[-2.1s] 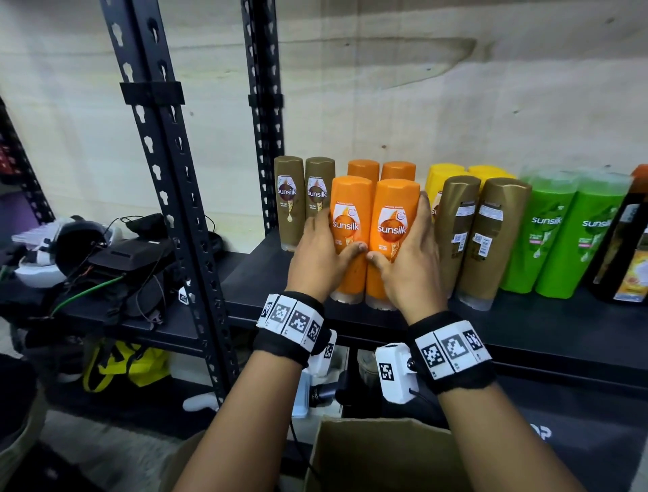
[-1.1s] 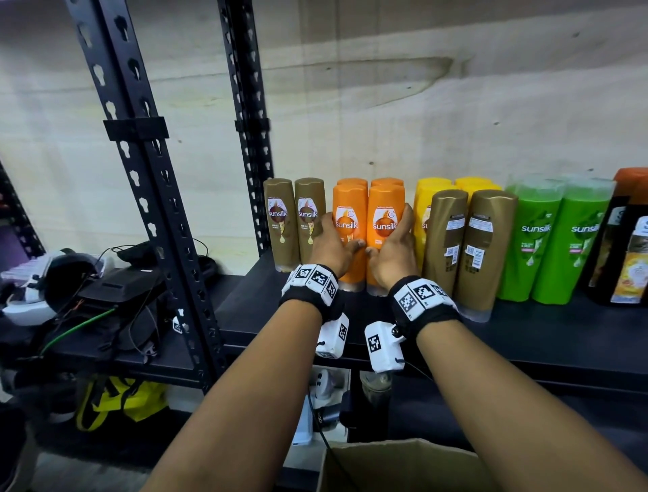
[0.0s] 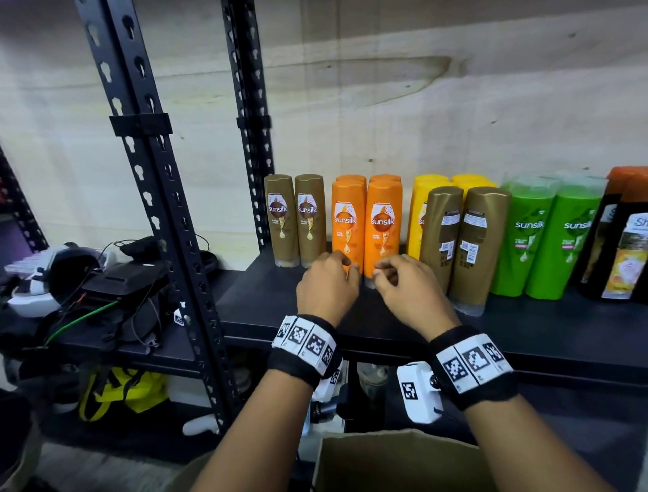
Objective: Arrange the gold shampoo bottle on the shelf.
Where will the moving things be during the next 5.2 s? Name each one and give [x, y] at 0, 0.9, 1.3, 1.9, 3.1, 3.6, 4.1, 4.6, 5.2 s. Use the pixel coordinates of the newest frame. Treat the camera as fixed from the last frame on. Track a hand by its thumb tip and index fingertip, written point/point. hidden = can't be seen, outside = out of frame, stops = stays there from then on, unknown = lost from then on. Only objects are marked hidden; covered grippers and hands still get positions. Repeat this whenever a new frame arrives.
gold Sunsilk bottle: [439, 243] [443, 246] [442, 246] [397, 243] [236, 258] stops
gold Sunsilk bottle: [478, 251] [478, 250] [476, 253] [446, 249] [292, 258] [291, 258] [282, 260] stops
left hand: [356, 263]/[347, 264] [446, 271]/[426, 251] [444, 268]/[421, 251] [399, 264]/[384, 243] [255, 276]/[233, 258] [213, 254]/[241, 255] [216, 250]/[253, 256] [219, 255]/[258, 261] [221, 254]/[249, 256]
right hand: [375, 268]/[377, 264] [476, 280]/[505, 250] [463, 275]/[488, 256] [432, 268]/[445, 256] [280, 280]/[297, 258] [300, 251]/[288, 253] [274, 274]/[290, 256] [275, 291]/[293, 269] [279, 295]/[294, 267]

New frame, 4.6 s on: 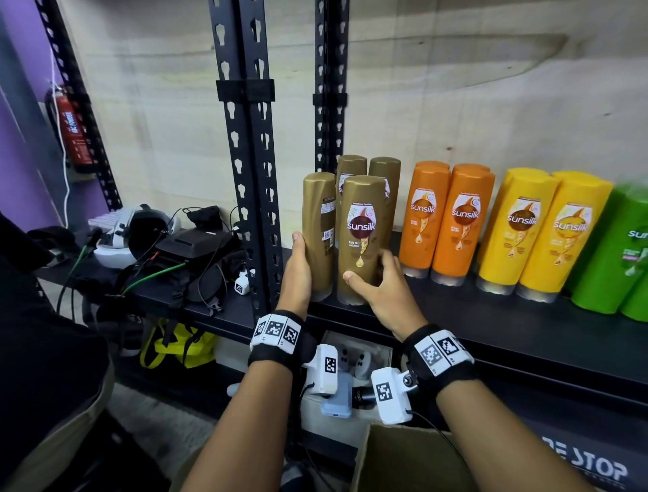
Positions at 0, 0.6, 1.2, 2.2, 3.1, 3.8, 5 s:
gold Sunsilk bottle: [319, 236] [320, 236] [320, 236] [319, 233] [342, 213] [343, 210] [357, 207]
gold Sunsilk bottle: [359, 239] [359, 239] [359, 239] [359, 238] [372, 218] [372, 215] [371, 211]
left hand: [298, 229]/[330, 241] [302, 229]/[320, 235] [330, 239]/[319, 233] [334, 229]/[301, 196] [355, 211]/[329, 192] [357, 209]/[330, 187] [386, 257]/[377, 263]
right hand: [346, 273]/[363, 253] [349, 277]/[366, 251] [349, 277]/[365, 251] [352, 234]/[388, 191] [372, 226]/[401, 183] [366, 221]/[401, 184] [444, 269]/[443, 280]

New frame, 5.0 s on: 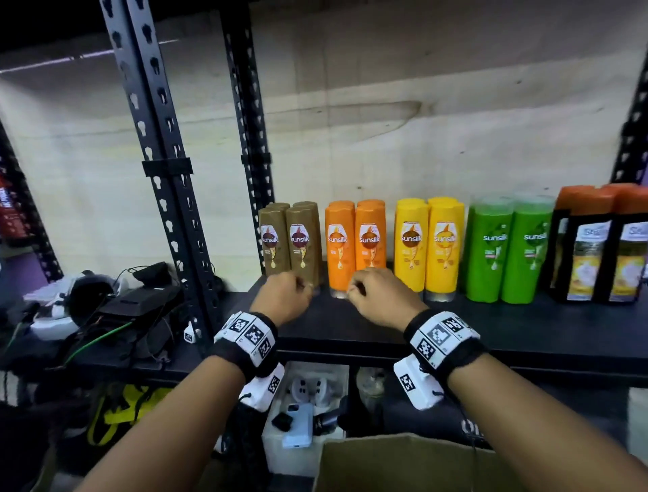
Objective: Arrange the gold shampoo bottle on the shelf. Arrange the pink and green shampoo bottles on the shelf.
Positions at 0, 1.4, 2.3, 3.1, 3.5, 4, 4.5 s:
left hand: [309, 285]/[303, 291] [386, 105]/[373, 123] outside outside outside outside outside
right hand: [351, 287]/[353, 296] [430, 93]/[424, 106] outside outside outside outside outside

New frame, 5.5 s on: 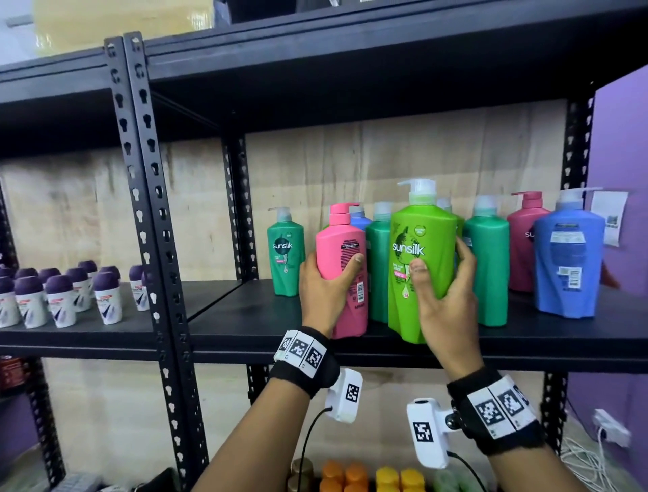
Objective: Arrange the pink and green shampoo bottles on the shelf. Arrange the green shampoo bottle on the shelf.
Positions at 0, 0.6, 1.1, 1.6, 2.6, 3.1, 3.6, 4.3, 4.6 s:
lime green pump bottle: [421, 264] [422, 265] [434, 264] [454, 268] [396, 267] [388, 265] stops
teal green pump bottle: [380, 266] [380, 266] [380, 266] [389, 256] [363, 281] [362, 278] [372, 277] [364, 273] [330, 260]
teal green pump bottle: [488, 264] [488, 264] [488, 264] [488, 264] [488, 264] [488, 264] [487, 263] [490, 264] [441, 258]
left hand: [361, 256]/[337, 253] [330, 260]/[314, 256] [388, 261]/[370, 234] [397, 270]/[374, 215] [389, 277]/[333, 233] [388, 267]/[337, 230] [397, 263]/[350, 229] [390, 257]/[339, 220] [358, 241]/[303, 203]
right hand: [419, 263]/[452, 237] [418, 265]/[452, 239] [433, 264]/[467, 240] [470, 268]/[488, 245] [389, 268]/[419, 235] [389, 251]/[398, 227] [472, 244]/[499, 210] [471, 246]/[516, 223] [423, 235]/[466, 208]

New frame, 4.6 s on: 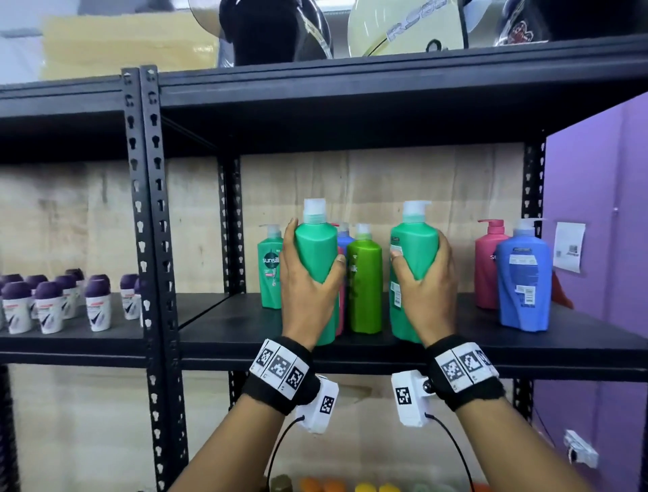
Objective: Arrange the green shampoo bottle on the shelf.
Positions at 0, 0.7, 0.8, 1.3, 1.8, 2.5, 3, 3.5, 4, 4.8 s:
teal green pump bottle: [316, 272] [197, 287] [196, 287] [206, 281] [207, 280] [213, 279] stops
teal green pump bottle: [413, 273] [242, 284] [240, 287] [246, 282] [236, 281] [252, 279] [249, 279] [254, 279] [254, 279] [265, 274]
left hand: [341, 255]/[295, 220] [229, 272]/[194, 240] [227, 272]/[193, 242] [235, 282]/[205, 271] [218, 283]/[206, 271] [206, 280]/[206, 278] [205, 279]/[207, 276] [206, 280]/[208, 278] [203, 272]/[207, 274] [220, 281]/[205, 277]
right hand: [398, 252]/[434, 231] [247, 265]/[290, 245] [245, 269]/[287, 251] [272, 273]/[284, 264] [238, 279]/[264, 271] [247, 282]/[284, 269] [251, 222]/[261, 225] [249, 222]/[264, 228] [243, 236]/[271, 228] [250, 263]/[292, 247]

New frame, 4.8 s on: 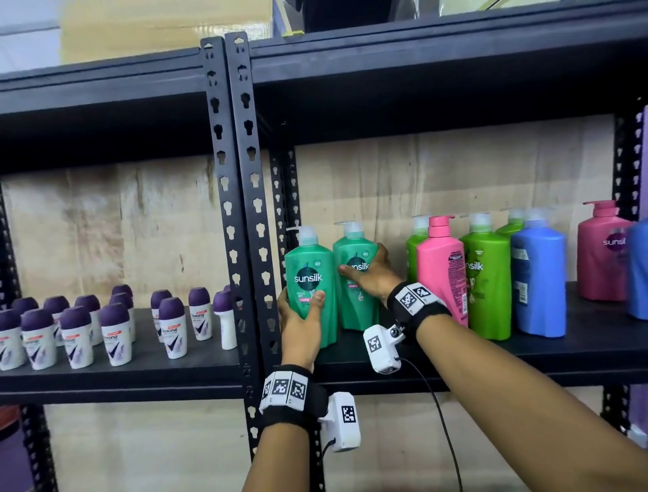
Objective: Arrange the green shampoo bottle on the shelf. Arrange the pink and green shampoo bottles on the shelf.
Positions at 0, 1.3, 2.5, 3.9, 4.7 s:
pink pump bottle: [442, 277] [442, 277] [442, 277] [447, 285] [541, 277]
lime green pump bottle: [487, 279] [487, 279] [487, 279] [486, 278] [609, 277]
teal green pump bottle: [311, 288] [324, 287] [358, 284] stops
left hand: [319, 290]/[293, 287] [329, 295]/[306, 280] [349, 317]/[343, 301] [461, 274]/[414, 239] [561, 265]/[510, 243]
right hand: [338, 267]/[376, 245] [349, 275]/[365, 262] [366, 311]/[380, 279] [469, 272]/[500, 233] [603, 263]/outside

